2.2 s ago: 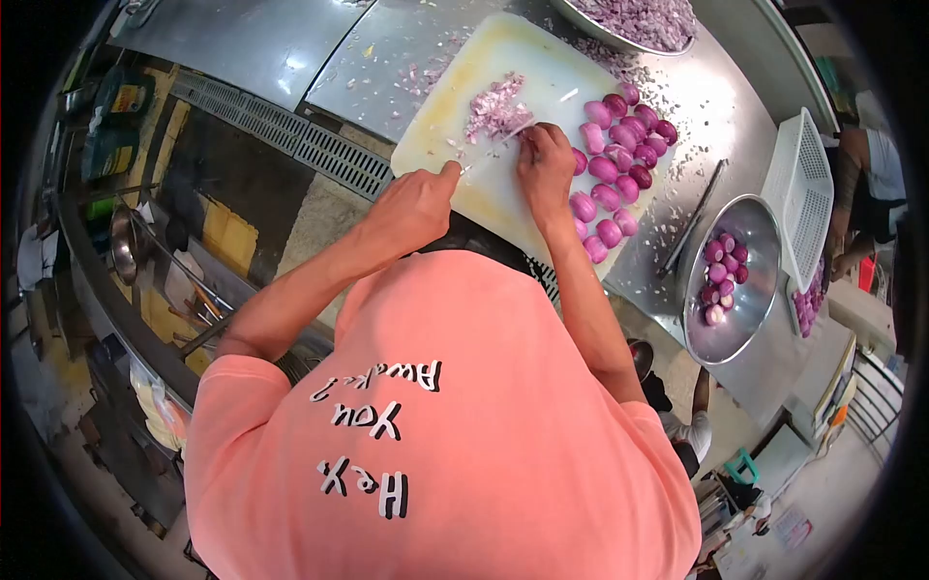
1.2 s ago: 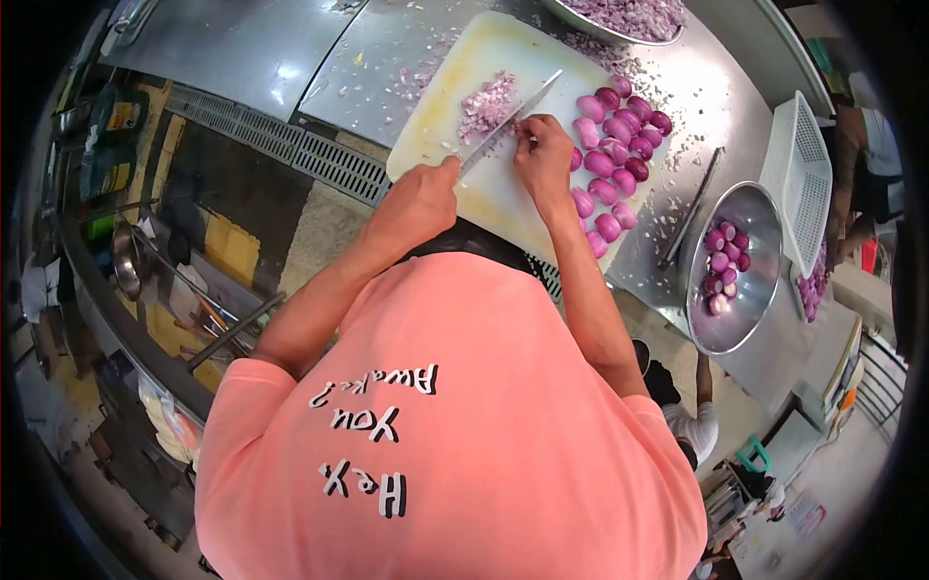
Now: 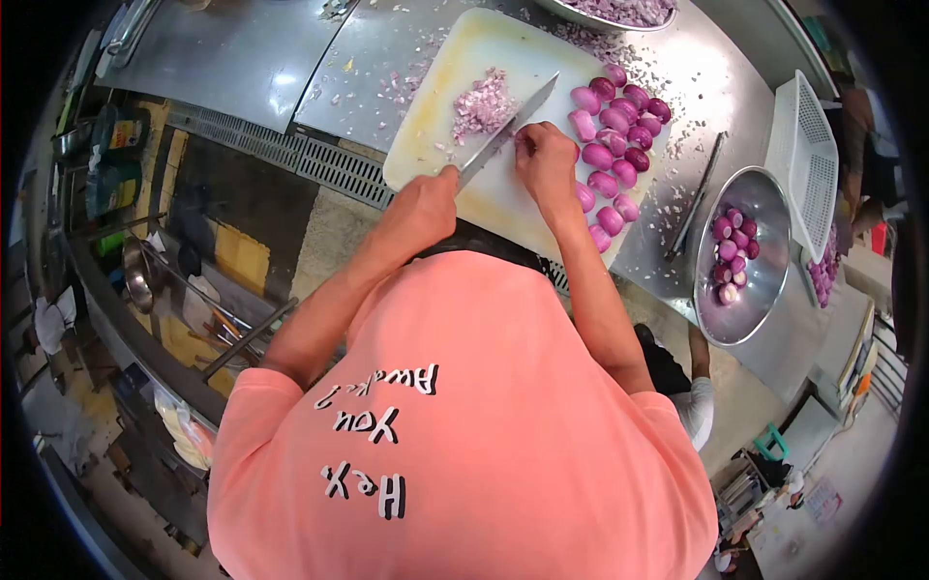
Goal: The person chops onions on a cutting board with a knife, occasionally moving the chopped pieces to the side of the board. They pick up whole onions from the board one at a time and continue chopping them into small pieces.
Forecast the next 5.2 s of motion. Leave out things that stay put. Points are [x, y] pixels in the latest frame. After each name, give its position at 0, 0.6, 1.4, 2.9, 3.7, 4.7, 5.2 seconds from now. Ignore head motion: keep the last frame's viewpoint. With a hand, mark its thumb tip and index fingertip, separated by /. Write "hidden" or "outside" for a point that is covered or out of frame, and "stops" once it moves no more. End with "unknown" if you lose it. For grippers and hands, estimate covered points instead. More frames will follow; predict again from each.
kitchen knife: [502, 135] [478, 118] [496, 120] [502, 108] [515, 116] [521, 108] [513, 148]
dark red onion half: [531, 143] [498, 137] [503, 141] [506, 140] [509, 141] [508, 145] hidden
left hand: [447, 188]/[444, 180] [427, 186]/[423, 167] [452, 185]/[447, 165] [455, 172]/[454, 148] [472, 172]/[468, 156] [478, 178]/[473, 160] [467, 203]/[463, 185]
right hand: [526, 135]/[524, 130] [510, 142]/[504, 129] [514, 145]/[506, 129] [519, 150]/[514, 140] [523, 145]/[517, 140] [518, 149]/[515, 145] [591, 128]/[588, 115]

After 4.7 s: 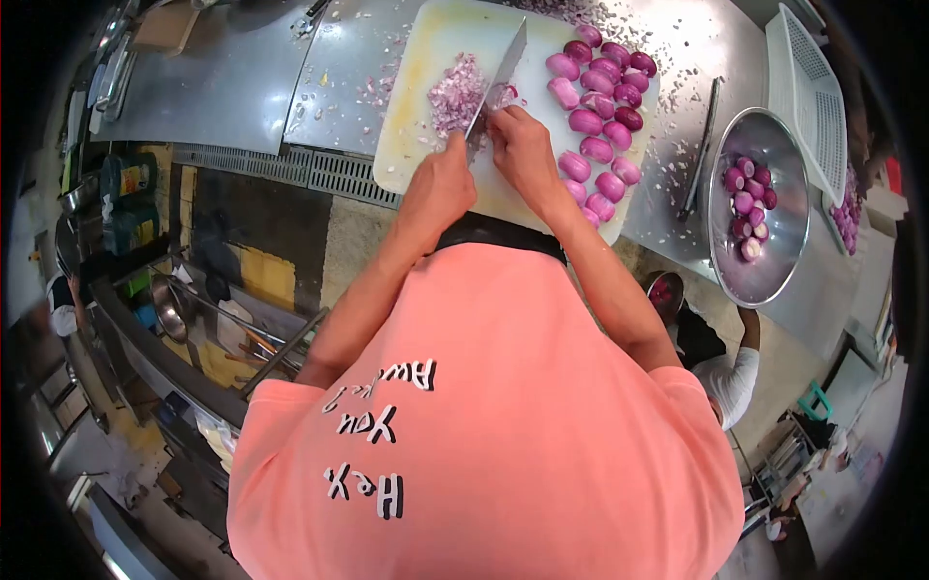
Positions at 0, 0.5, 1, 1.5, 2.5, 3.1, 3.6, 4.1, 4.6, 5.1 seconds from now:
kitchen knife: [492, 87] [490, 128] [466, 99] [473, 115] [484, 120] [466, 118] [483, 120] [473, 121] [473, 126] [473, 130]
pale pink onion half: [563, 91] [562, 91] [487, 111] [491, 115] [498, 121] [504, 123] [498, 117] stops
left hand: [462, 164]/[454, 148] [453, 191]/[447, 175] [426, 175]/[424, 153] [419, 190]/[422, 171] [425, 201]/[427, 183] [418, 189]/[420, 164] [436, 186]/[436, 160] [427, 189]/[426, 164] [430, 188]/[428, 168] [431, 196]/[427, 180]
right hand: [499, 128]/[494, 125] [569, 94]/[563, 81] [497, 116]/[484, 103] [498, 120]/[488, 111] [503, 124]/[500, 117] [515, 128]/[512, 120] [508, 119]/[505, 113] stops

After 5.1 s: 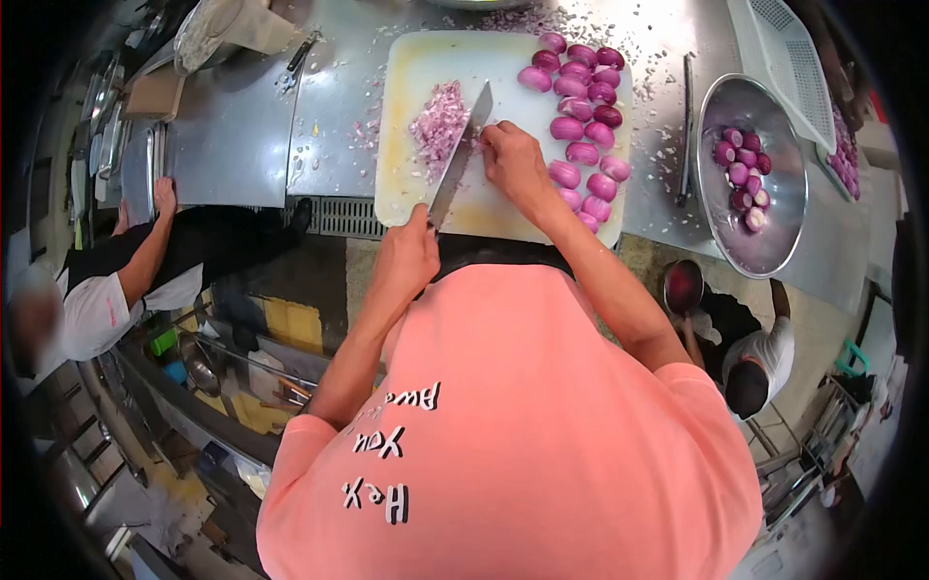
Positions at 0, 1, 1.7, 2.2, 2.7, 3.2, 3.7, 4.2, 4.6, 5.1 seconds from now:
kitchen knife: [459, 158] [480, 168] [456, 146] [477, 153] [479, 161] [483, 161] [486, 163] [488, 163] [475, 146] [487, 152]
pink onion half: [534, 80] [529, 78] [498, 140] [493, 138] [495, 140] stops
left hand: [431, 228]/[424, 213] [439, 228]/[436, 204] [421, 213]/[416, 191] [421, 224]/[424, 203] [420, 223]/[423, 203] [424, 225]/[429, 205] [428, 227]/[432, 206] [427, 231]/[430, 207] [423, 218]/[425, 195] [429, 217]/[434, 193]
right hand: [491, 142]/[487, 137] [541, 79]/[531, 68] [510, 144]/[501, 134] [505, 143]/[500, 133] [507, 148]/[505, 141] [511, 153]/[508, 145] [512, 154]/[509, 148] [511, 157]/[510, 151] [517, 154]/[511, 147] [514, 143]/[507, 136]

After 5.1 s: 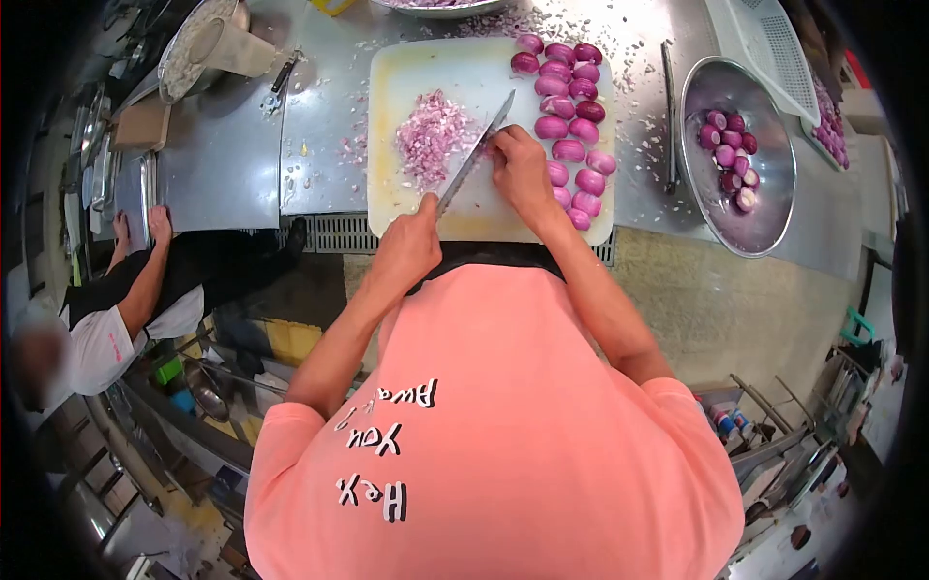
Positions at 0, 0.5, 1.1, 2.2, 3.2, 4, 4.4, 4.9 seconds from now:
kitchen knife: [473, 157] [459, 147] [470, 162] [437, 146] [459, 155] [471, 158] [479, 159] [461, 157]
dark red onion half: [524, 64] [524, 64] [524, 64] [516, 72] [480, 144] stops
left hand: [422, 226]/[425, 202] [430, 217]/[424, 193] [440, 233]/[435, 210] [410, 218]/[402, 201] [414, 241]/[416, 220] [426, 233]/[426, 214] [429, 236]/[429, 220] [418, 231]/[419, 214]
right hand: [499, 146]/[492, 140] [502, 147]/[496, 141] [498, 147]/[495, 141] [523, 66]/[516, 58] [491, 141]/[486, 134] [493, 145]/[490, 137] [499, 150]/[498, 142] [494, 143]/[491, 137]

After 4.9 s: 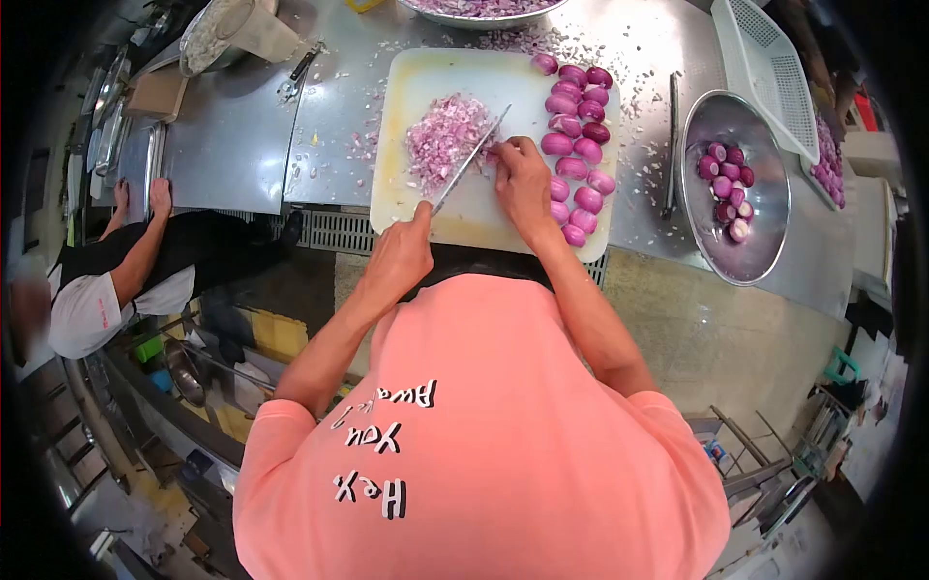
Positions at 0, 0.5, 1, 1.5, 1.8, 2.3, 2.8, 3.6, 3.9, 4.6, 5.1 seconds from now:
kitchen knife: [469, 162] [477, 170] [464, 171] [477, 178] [476, 181] [482, 170] [479, 190] [475, 169] [473, 173] [480, 172] [489, 173]
pink onion half: [557, 188] [557, 188] [557, 188] [557, 188] [557, 188] [551, 186] [545, 183] [497, 157] [496, 158] [502, 163] [507, 167]
left hand: [419, 230]/[422, 214] [426, 238]/[428, 220] [422, 236]/[421, 218] [423, 241]/[426, 225] [427, 242]/[429, 228] [429, 236]/[433, 219] [427, 244]/[431, 224] [426, 232]/[426, 215] [422, 242]/[423, 226] [425, 239]/[429, 216] [433, 244]/[437, 224]
right hand: [501, 153]/[499, 147] [504, 154]/[501, 149] [509, 158]/[505, 151] [509, 156]/[505, 148] [512, 158]/[510, 153] [531, 161]/[529, 157] [549, 186]/[549, 175] [503, 155]/[499, 147] [502, 160]/[500, 152] [506, 161]/[507, 154] [514, 168]/[515, 163]

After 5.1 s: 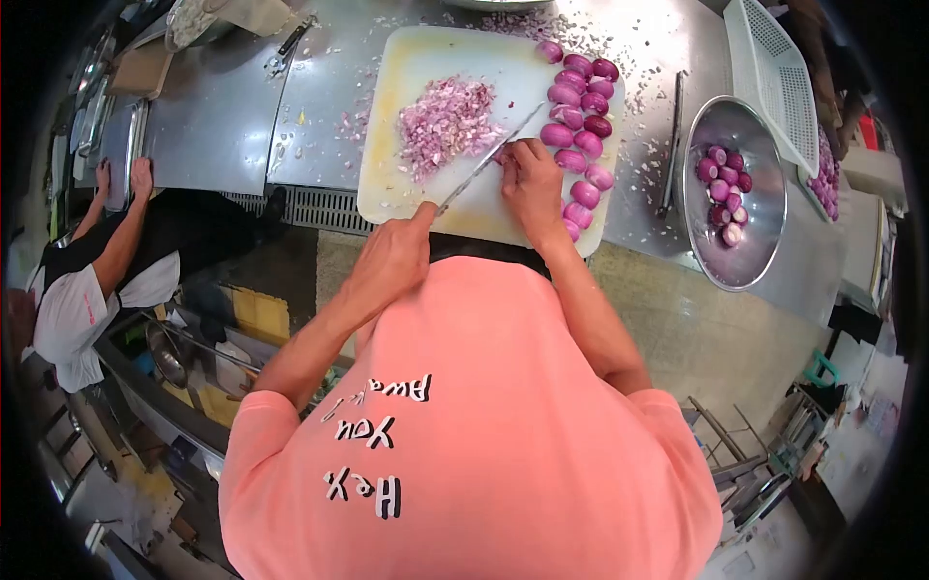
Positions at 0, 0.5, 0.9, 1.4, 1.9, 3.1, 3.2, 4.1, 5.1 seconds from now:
kitchen knife: [486, 162] [478, 155] [480, 164] [470, 159] [477, 169] [446, 144] [461, 145] [477, 166] [479, 172]
pink onion half: hidden hidden hidden hidden hidden [527, 187] [504, 169] [496, 157] [499, 164]
left hand: [424, 234]/[429, 214] [417, 221]/[422, 200] [422, 233]/[427, 213] [414, 225]/[417, 207] [418, 232]/[421, 212] [402, 210]/[401, 191] [407, 213]/[409, 192] [416, 232]/[421, 214] [417, 239]/[420, 220]
right hand: [511, 158]/[513, 153] [509, 153]/[507, 148] [508, 153]/[507, 149] [507, 153]/[504, 146] [505, 154]/[505, 148] [530, 196]/[533, 179] [509, 180]/[514, 164] [500, 161]/[496, 151] [509, 166]/[507, 157]

